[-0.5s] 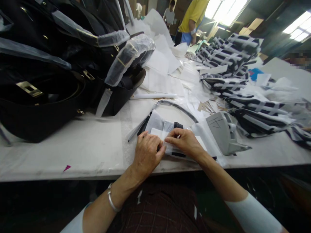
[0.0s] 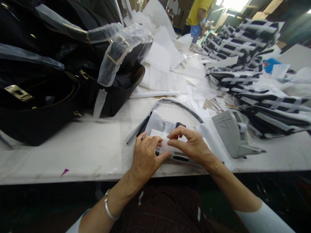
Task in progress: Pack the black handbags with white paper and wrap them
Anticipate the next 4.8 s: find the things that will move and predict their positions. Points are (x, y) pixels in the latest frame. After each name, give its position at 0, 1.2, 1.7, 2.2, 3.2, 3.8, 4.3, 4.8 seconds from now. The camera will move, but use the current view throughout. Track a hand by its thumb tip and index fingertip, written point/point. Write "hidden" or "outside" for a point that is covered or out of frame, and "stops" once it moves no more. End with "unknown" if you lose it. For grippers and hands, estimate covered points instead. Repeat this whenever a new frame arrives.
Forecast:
black handbag wrapped in white paper: (171, 138) (173, 142) (177, 142) (181, 142) (181, 144) (176, 143) stops
left hand: (168, 151)/(162, 142) (160, 143)/(162, 141) stops
right hand: (168, 140)/(169, 138) (184, 128)/(182, 126) (196, 122)/(192, 115) (258, 142)/(256, 147) unknown

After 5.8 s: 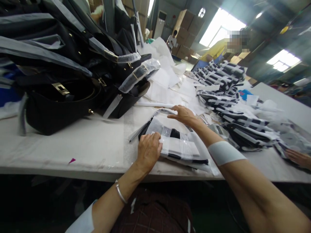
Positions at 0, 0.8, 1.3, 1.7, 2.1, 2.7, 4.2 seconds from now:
black handbag wrapped in white paper: (173, 144) (176, 143) (176, 144) (179, 145) (182, 140) (182, 133) (180, 137)
left hand: (159, 142)/(160, 141) (171, 150)/(168, 141) (163, 149)/(171, 140) (161, 151)/(172, 143) (166, 145)/(178, 138) (174, 139)/(183, 125) (165, 141)/(171, 138)
right hand: (166, 117)/(169, 111) (182, 140)/(180, 126) (179, 162)/(182, 142) (183, 159)/(178, 145) (183, 153)/(182, 135) (185, 137)/(182, 127) (190, 152)/(185, 142)

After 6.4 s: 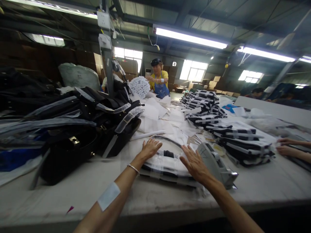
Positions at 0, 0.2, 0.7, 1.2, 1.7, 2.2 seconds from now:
black handbag wrapped in white paper: (167, 164) (167, 164) (168, 164) (171, 174) (170, 170) (168, 170)
left hand: (160, 147)/(160, 144) (158, 153)/(157, 148) (147, 150)/(144, 151) (153, 172)/(151, 168) (149, 172)/(148, 165) (149, 176)/(147, 169)
right hand: (181, 158)/(181, 148) (180, 169)/(180, 159) (200, 183)/(195, 185) (185, 174)/(177, 177) (183, 177)/(181, 178) (179, 176)/(178, 175)

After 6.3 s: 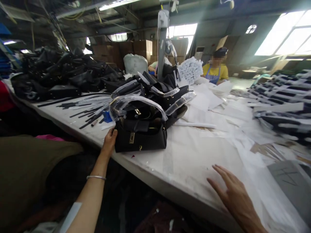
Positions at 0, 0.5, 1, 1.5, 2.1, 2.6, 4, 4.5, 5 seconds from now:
black handbag with gold clasp: (140, 135) (147, 143) (209, 170) (217, 173) (211, 167) (204, 165) (202, 161) (202, 160) (203, 164)
left hand: (117, 129)/(118, 127) (125, 141)/(124, 138) (176, 148)/(175, 142) (194, 156)/(188, 139) (195, 141)/(188, 134) (190, 140)/(183, 131) (193, 174)/(196, 157) (206, 179)/(213, 161) (202, 179)/(214, 166)
right hand: (209, 181)/(212, 168) (165, 148)/(169, 131) (238, 187)/(256, 172) (250, 195)/(289, 186) (221, 145)/(223, 139) (214, 156)/(208, 152) (199, 168)/(204, 154) (202, 170)/(205, 155) (213, 164)/(210, 155)

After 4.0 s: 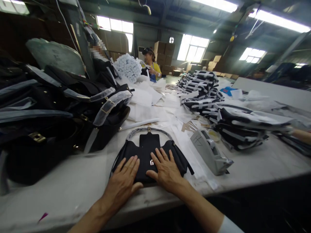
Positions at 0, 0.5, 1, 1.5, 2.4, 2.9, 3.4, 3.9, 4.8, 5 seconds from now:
black handbag with gold clasp: (151, 161) (150, 159) (151, 161) (146, 160) (150, 161) (149, 161) (147, 158) (152, 162) (149, 169) (149, 169)
rolled white paper tube: (140, 124) (140, 124) (140, 124) (139, 124) (189, 130) hidden hidden hidden (188, 149) (188, 149)
white paper sheet: (145, 114) (145, 114) (145, 114) (145, 114) (145, 114) (145, 114) (146, 114) (155, 131) (151, 157) (153, 158)
left hand: (143, 182)/(142, 162) (154, 179)/(157, 157) (152, 180)/(158, 163) (152, 172)/(156, 162) (150, 175)/(158, 164) (151, 175)/(157, 164) (151, 172)/(156, 163) (157, 184)/(158, 164) (143, 174)/(147, 167) (145, 174)/(148, 170)
right hand: (146, 173)/(151, 153) (150, 172)/(152, 154) (158, 160)/(156, 152) (144, 124)/(142, 122) (198, 142)/(200, 136) (165, 125)/(163, 123) (154, 120)/(154, 122) (156, 133)/(155, 136) (154, 175)/(147, 176) (155, 175)/(148, 176)

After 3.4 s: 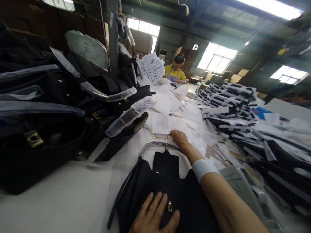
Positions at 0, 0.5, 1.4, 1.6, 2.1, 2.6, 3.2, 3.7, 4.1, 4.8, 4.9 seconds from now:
black handbag with gold clasp: (165, 197) (171, 206) outside outside outside outside outside outside outside (178, 229) (177, 229)
white paper sheet: (164, 125) (188, 166) (181, 214) (181, 213) (183, 218) (179, 208) (177, 202) (177, 205) (172, 200) stops
left hand: (170, 227)/(178, 213) outside/(181, 215) outside/(169, 225) (163, 232)/(168, 224) outside outside/(173, 224) outside/(170, 226) (174, 205)/(175, 196) (169, 191)/(168, 185) (169, 179)/(161, 178) (169, 178)/(161, 178)
right hand: (173, 134)/(171, 135) (187, 167)/(182, 169) outside outside outside (179, 221)/(173, 218) (176, 219)/(170, 210) (178, 211)/(178, 219) (174, 188)/(170, 181) (172, 182)/(176, 183) (172, 179)/(177, 183)

